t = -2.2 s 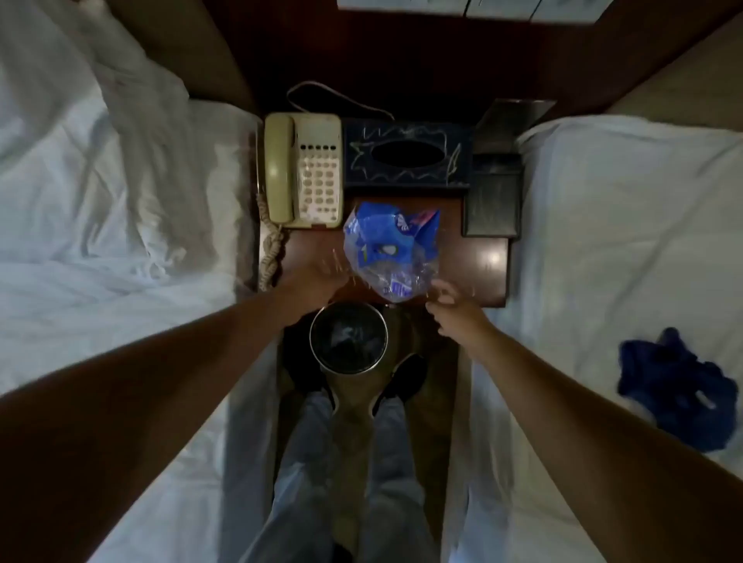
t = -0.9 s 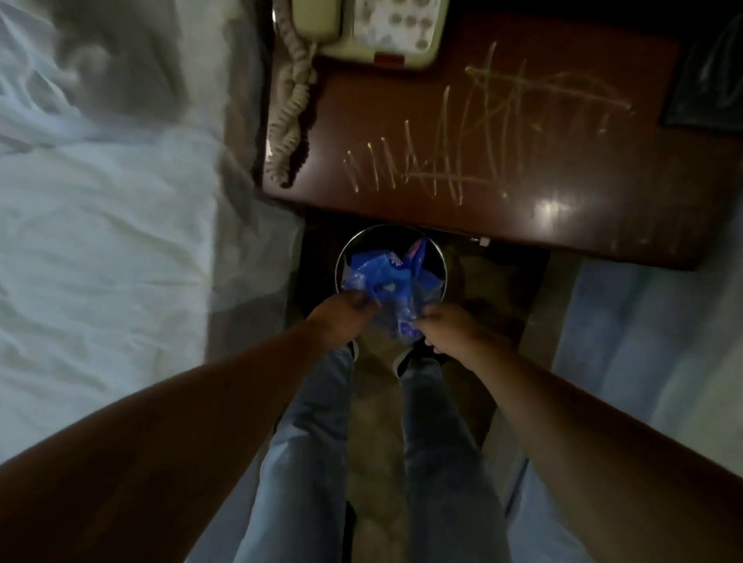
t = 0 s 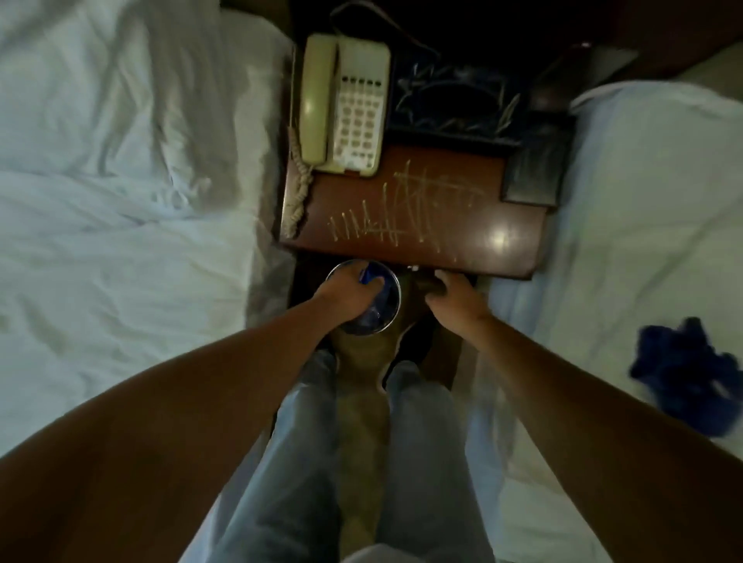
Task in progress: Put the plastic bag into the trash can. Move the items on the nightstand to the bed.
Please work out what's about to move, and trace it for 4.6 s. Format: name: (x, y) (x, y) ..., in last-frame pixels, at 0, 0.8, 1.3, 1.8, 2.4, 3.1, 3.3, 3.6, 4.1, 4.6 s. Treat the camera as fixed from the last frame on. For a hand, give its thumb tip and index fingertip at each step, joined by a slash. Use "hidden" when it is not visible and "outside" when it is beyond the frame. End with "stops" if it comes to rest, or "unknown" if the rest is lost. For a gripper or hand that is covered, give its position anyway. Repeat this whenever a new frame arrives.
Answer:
black notepad holder: (536, 163) (536, 163) (530, 159) (547, 185) (654, 260) (636, 249) (628, 256) stops
clear acrylic sign stand: (586, 75) (586, 75) (586, 75) (586, 75) (586, 75) (586, 75) (586, 75) (586, 75) (586, 75) (565, 97)
left hand: (382, 278)/(367, 266) (544, 202)/(526, 190) (526, 187)/(511, 176) (533, 230)/(529, 215) (637, 302)/(632, 299) (612, 299)/(614, 289) (609, 303)/(603, 285) (603, 265)/(600, 233) (564, 153)/(579, 98) (556, 84)/(556, 72)
right hand: (426, 292)/(436, 270) (582, 223)/(578, 211) (555, 209)/(543, 201) (582, 240)/(566, 234) (699, 321)/(686, 324) (684, 307)/(675, 312) (686, 302)/(674, 302) (685, 264)/(675, 245) (632, 162)/(635, 117) (605, 101)/(595, 83)

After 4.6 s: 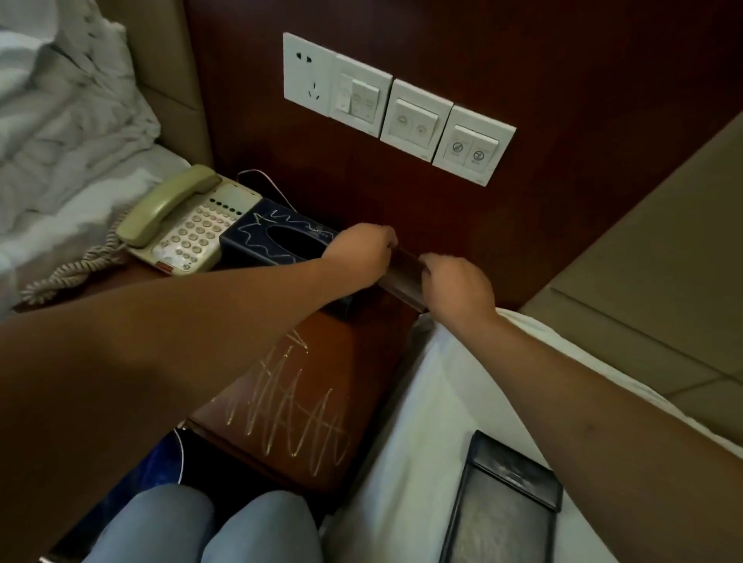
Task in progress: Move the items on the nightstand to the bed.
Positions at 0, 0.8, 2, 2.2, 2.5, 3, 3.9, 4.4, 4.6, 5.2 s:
clear acrylic sign stand: (405, 276) (619, 487) outside outside stops
dark tissue box: (284, 240) (284, 240) (284, 240) (284, 240) (284, 240) (284, 240) (334, 289) (507, 412) (574, 501) (576, 557)
left hand: (383, 247)/(389, 245) (611, 486)/(603, 482) outside/(573, 552) outside/(506, 479) (335, 448)/(350, 379) (248, 315)/(266, 262) (276, 304)/(301, 274) (448, 500)/(491, 418) outside/(561, 518) outside
right hand: (428, 275)/(422, 261) (707, 542)/(656, 499) outside outside/(569, 513) (464, 511)/(455, 429) (342, 346)/(340, 293) (353, 344)/(354, 299) outside/(569, 476) outside outside

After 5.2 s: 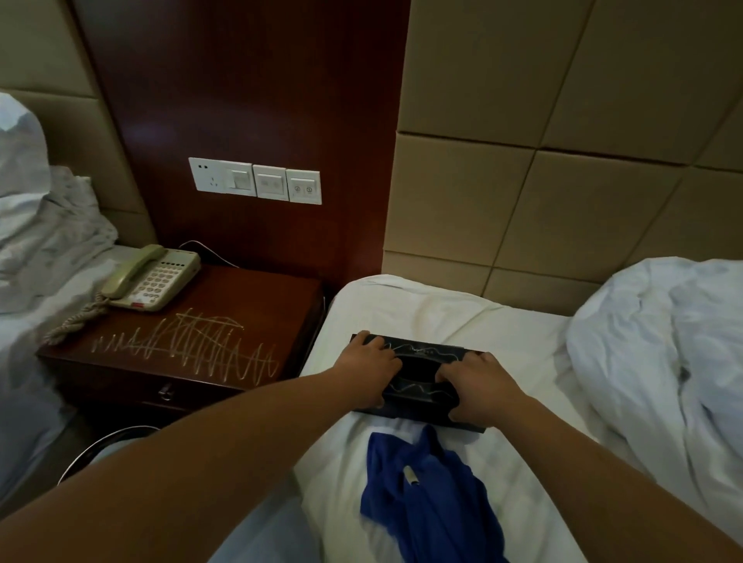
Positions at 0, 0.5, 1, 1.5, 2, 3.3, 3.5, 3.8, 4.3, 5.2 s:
beige corded telephone: (151, 277) (151, 277) (151, 277) (151, 277) (153, 278) (255, 239) (306, 246) (366, 270) (387, 313) (389, 307)
left hand: (384, 399)/(390, 366) (390, 390)/(386, 355) (282, 343)/(283, 313) (148, 319)/(141, 300) (123, 278)/(102, 286) (204, 221)/(193, 244) (259, 229)/(245, 253) (334, 251)/(314, 270) (364, 293)/(344, 308) (365, 338)/(348, 317)
right hand: (452, 410)/(437, 378) (415, 396)/(419, 371) (313, 351)/(315, 323) (208, 327)/(215, 310) (158, 285)/(171, 287) (266, 250)/(268, 251) (321, 255)/(321, 259) (387, 273)/(387, 278) (410, 315)/(409, 318) (397, 332)/(395, 326)

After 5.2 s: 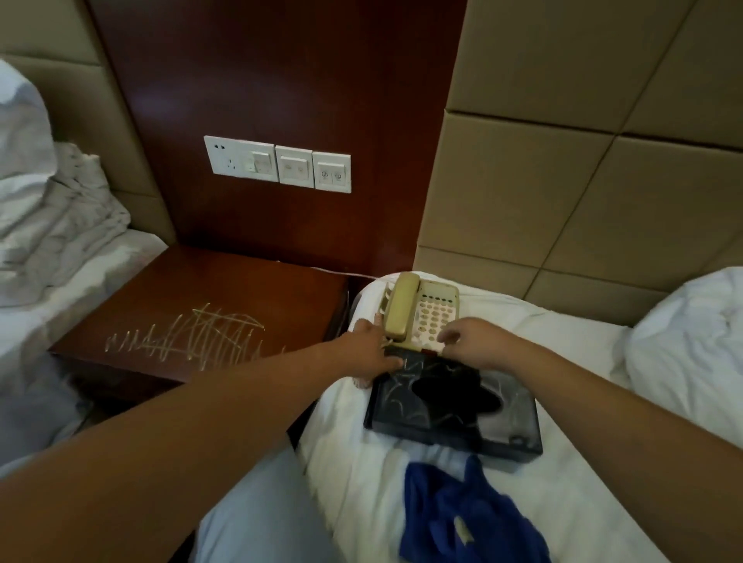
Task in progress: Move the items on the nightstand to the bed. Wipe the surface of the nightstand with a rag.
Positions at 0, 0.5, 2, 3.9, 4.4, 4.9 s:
blue rag: (469, 518) (488, 532) (213, 289) (224, 316) (223, 281) (233, 285)
left hand: (404, 357)/(383, 327) (417, 472)/(406, 398) (148, 300)/(139, 281) (187, 306)/(182, 297) (193, 273)/(189, 265) (199, 274)/(191, 263)
right hand: (441, 351)/(437, 342) outside/(480, 520) (175, 294)/(158, 270) (186, 327)/(190, 300) (191, 285)/(194, 265) (202, 291)/(205, 266)

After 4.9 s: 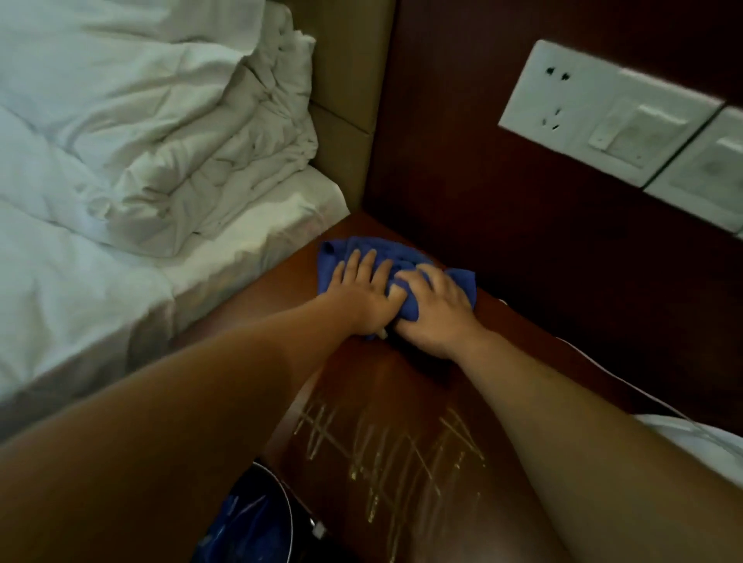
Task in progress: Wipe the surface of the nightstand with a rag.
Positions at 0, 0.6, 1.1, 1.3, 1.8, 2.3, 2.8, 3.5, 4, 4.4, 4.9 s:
blue rag: (397, 279) (431, 364) (441, 275) (450, 307) (479, 432) (491, 316) (510, 378) (557, 422) (574, 356) (538, 488) (519, 550)
left hand: (395, 289)/(382, 258) (432, 373)/(421, 333) (442, 278)/(430, 255) (452, 313)/(434, 285) (482, 451)/(463, 394) (494, 324)/(475, 294) (507, 392)/(494, 348) (555, 429)/(541, 383) (581, 363)/(560, 331) unknown
right hand: (390, 319)/(402, 273) (424, 424)/(435, 355) (432, 315)/(444, 267) (435, 352)/(455, 298) (464, 513)/(488, 428) (477, 360)/(496, 308) (495, 440)/(521, 374) (540, 479)/(567, 420) (562, 397)/(586, 357) (559, 542)/(565, 504) outside

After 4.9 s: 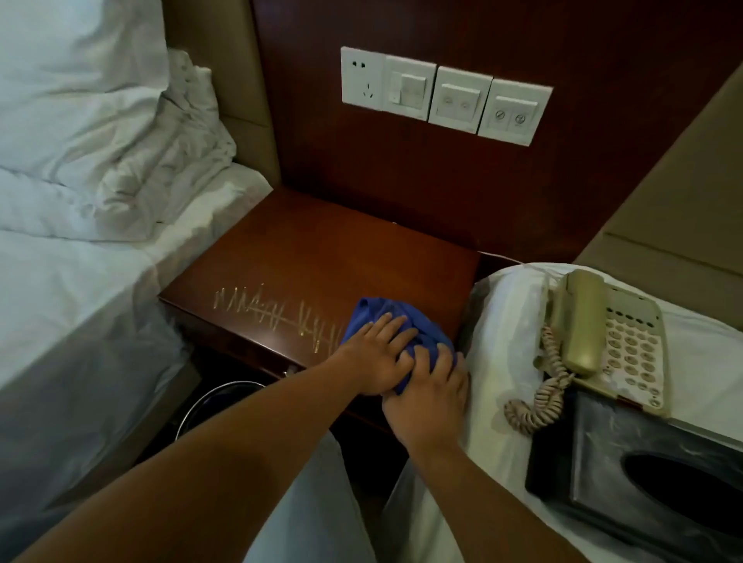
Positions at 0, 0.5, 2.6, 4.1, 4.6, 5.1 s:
blue rag: (401, 339) (404, 259) (362, 277) (317, 265) (323, 334) (317, 278)
left hand: (410, 347)/(412, 321) (405, 264)/(401, 249) (357, 282)/(354, 266) (307, 267)/(308, 254) (318, 340)/(309, 317) (312, 279)/(309, 265)
right hand: (385, 392)/(419, 353) (392, 286)/(412, 259) (359, 293)/(375, 275) (310, 288)/(328, 269) (316, 371)/(330, 338) (306, 304)/(324, 278)

